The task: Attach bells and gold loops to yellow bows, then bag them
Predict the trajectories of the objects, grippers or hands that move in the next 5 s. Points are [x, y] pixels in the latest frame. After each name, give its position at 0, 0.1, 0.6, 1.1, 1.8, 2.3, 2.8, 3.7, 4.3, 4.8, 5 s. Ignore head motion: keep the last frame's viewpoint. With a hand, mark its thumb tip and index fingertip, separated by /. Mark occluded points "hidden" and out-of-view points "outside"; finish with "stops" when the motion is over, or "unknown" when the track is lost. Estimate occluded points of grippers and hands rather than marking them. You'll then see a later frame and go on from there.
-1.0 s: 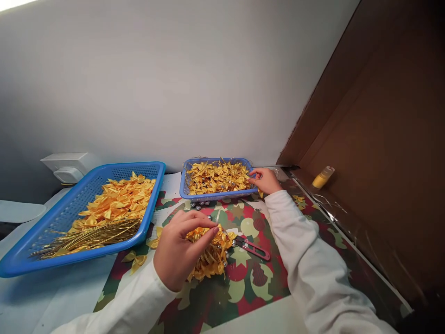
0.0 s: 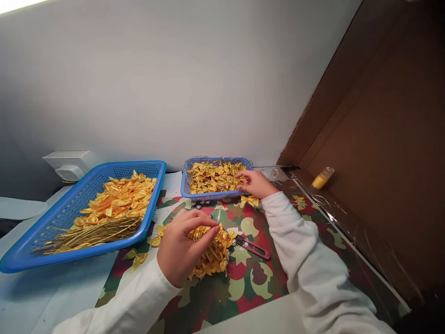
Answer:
small bunch of yellow bows with gold loops: [249, 200] [243, 198] [261, 191] [250, 197] [239, 196] [250, 188] [257, 188] [235, 212] [223, 215] stops
left hand: [216, 226]/[219, 230] [217, 226]/[219, 230] [217, 227]/[219, 231] [219, 227]/[220, 233] [221, 233]/[220, 243] [220, 234]/[219, 242] [220, 233]/[218, 241] [221, 234]/[220, 245] [209, 220]/[208, 229] [208, 222]/[207, 231] [210, 224]/[210, 231]
right hand: [238, 185]/[237, 180] [236, 184]/[236, 183] [246, 170]/[246, 171] [248, 182]/[249, 184] [243, 183]/[246, 187] [252, 174]/[252, 173] [247, 171]/[250, 175] [242, 203]/[245, 206] [222, 206]/[226, 209] [221, 205]/[228, 206] [220, 206]/[224, 207]

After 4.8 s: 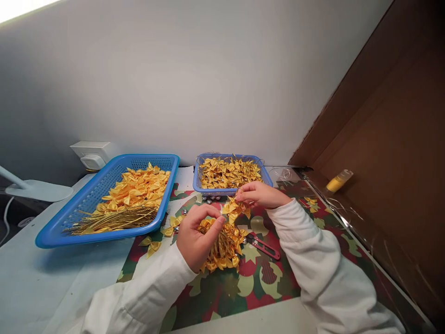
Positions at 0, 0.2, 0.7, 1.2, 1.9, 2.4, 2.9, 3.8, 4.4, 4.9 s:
small bunch of yellow bows with gold loops: [236, 210] [233, 210] [226, 213] [222, 210] [221, 213] [221, 213] hidden hidden hidden hidden
left hand: [221, 217]/[220, 225] [223, 218]/[223, 226] [219, 213]/[218, 221] [218, 213]/[217, 220] [217, 211]/[216, 217] [218, 212]/[216, 217] [215, 207]/[218, 206] [210, 199]/[213, 205] [228, 209]/[239, 208] [223, 206]/[232, 203]
right hand: [234, 201]/[240, 203] [233, 201]/[235, 203] [228, 202]/[227, 204] [223, 205]/[221, 207] [221, 207]/[218, 209] [220, 207]/[217, 208] [245, 196]/[243, 199] [244, 192]/[240, 197] [233, 199]/[231, 202] [229, 205]/[232, 209]

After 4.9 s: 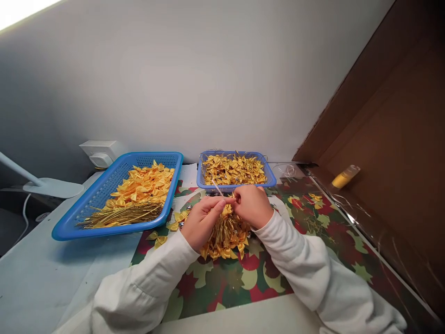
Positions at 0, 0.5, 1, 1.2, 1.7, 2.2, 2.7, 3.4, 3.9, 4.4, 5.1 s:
large bundle of yellow bows on a white tie: [226, 234] [228, 233] [229, 233] [230, 234] [221, 236] [219, 236] [222, 236] [221, 238] [222, 241] [219, 238] [217, 240]
left hand: [226, 201]/[235, 199] [228, 204]/[238, 203] [225, 202]/[235, 201] [225, 200]/[234, 201] [216, 194]/[229, 195] [216, 189]/[224, 198] [224, 197]/[230, 209] [225, 198]/[221, 210] [228, 198]/[226, 209] stops
right hand: [232, 201]/[235, 205] [243, 200]/[240, 196] [246, 224]/[240, 218] [244, 229]/[240, 231] [224, 216]/[217, 213] [225, 199]/[218, 196] [239, 172]/[236, 176] [238, 174]/[240, 176] [252, 175]/[252, 175] [246, 154]/[243, 156] [233, 178]/[233, 175]

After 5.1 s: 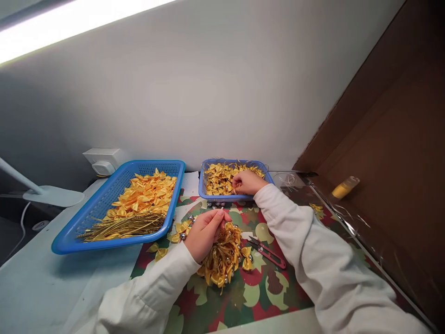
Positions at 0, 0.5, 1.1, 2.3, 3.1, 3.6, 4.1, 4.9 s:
large bundle of yellow bows on a white tie: [221, 255] [219, 258] [220, 262] [218, 263] [225, 264] [228, 266] [228, 267] [229, 271]
small cluster of yellow bows with gold loops: hidden hidden hidden [231, 175] [255, 225] [243, 239] [246, 240] [246, 250]
left hand: [230, 210]/[230, 223] [230, 210]/[231, 223] [229, 214]/[232, 227] [226, 212]/[231, 226] [234, 221]/[239, 237] [239, 225]/[244, 240] [240, 224]/[243, 240] [246, 229]/[245, 248]
right hand: [235, 188]/[236, 185] [233, 161]/[236, 160] [234, 169]/[236, 168] [225, 172]/[223, 168] [253, 215]/[259, 220] [254, 228]/[248, 224] [251, 238]/[248, 225] [247, 226]/[244, 233]

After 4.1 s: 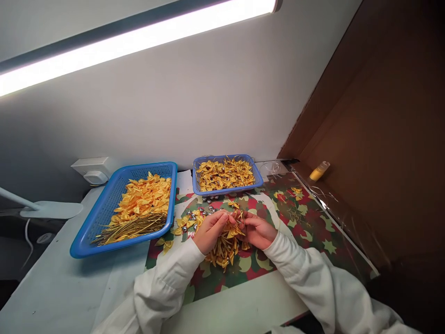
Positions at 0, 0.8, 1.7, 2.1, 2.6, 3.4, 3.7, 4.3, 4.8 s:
small cluster of yellow bows with gold loops: [237, 225] [237, 233] [241, 225] [243, 229] [239, 214] hidden hidden hidden hidden
yellow bow with bell and gold loop: [233, 204] [233, 204] [233, 204] [233, 204] [233, 204] [233, 204] [234, 205] [250, 222] [241, 220]
left hand: [230, 214]/[234, 226] [235, 217]/[236, 231] [235, 220]/[237, 235] [239, 225]/[240, 240] [231, 216]/[234, 230] [230, 215]/[240, 223] [230, 216]/[239, 225] [228, 215]/[234, 227] [231, 217]/[237, 230]
right hand: [241, 223]/[238, 213] [237, 214]/[235, 220] [236, 216]/[237, 217] unknown

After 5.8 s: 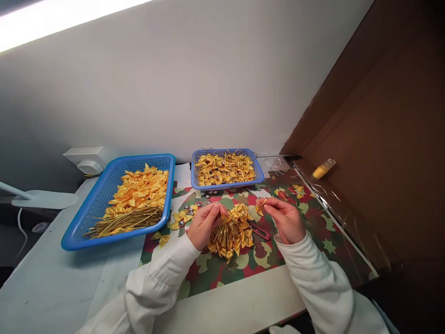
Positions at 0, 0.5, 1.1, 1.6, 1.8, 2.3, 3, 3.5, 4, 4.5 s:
large bundle of yellow bows on a white tie: [230, 234] [230, 229] [227, 215] [217, 229] [228, 208] [227, 209] [204, 226] [217, 242] stops
yellow bow with bell and gold loop: hidden hidden hidden hidden hidden hidden [252, 226] [246, 216] [240, 229] [235, 231]
left hand: [221, 205]/[225, 217] [213, 201]/[217, 214] [204, 196]/[207, 210] [194, 182]/[200, 195] [225, 188]/[226, 202] [218, 173]/[224, 180] [198, 204]/[203, 212] [219, 214]/[222, 228] [227, 215]/[228, 231] [231, 218]/[233, 234]
right hand: [263, 205]/[262, 202] [253, 204]/[246, 194] [269, 190]/[278, 173] [237, 195]/[243, 185] [223, 181]/[224, 173] [233, 215]/[231, 205] [255, 216]/[252, 217] [252, 204]/[259, 203] [237, 211]/[229, 214] [227, 215]/[224, 213]

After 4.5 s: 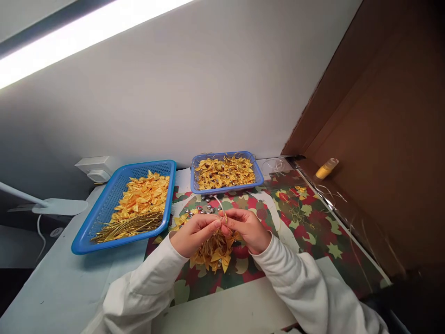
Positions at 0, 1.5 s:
large bundle of yellow bows on a white tie: [212, 249] [219, 235]
left hand: [225, 223]/[228, 239] [204, 203]/[211, 211]
right hand: [222, 220]/[219, 218] [239, 210]/[235, 215]

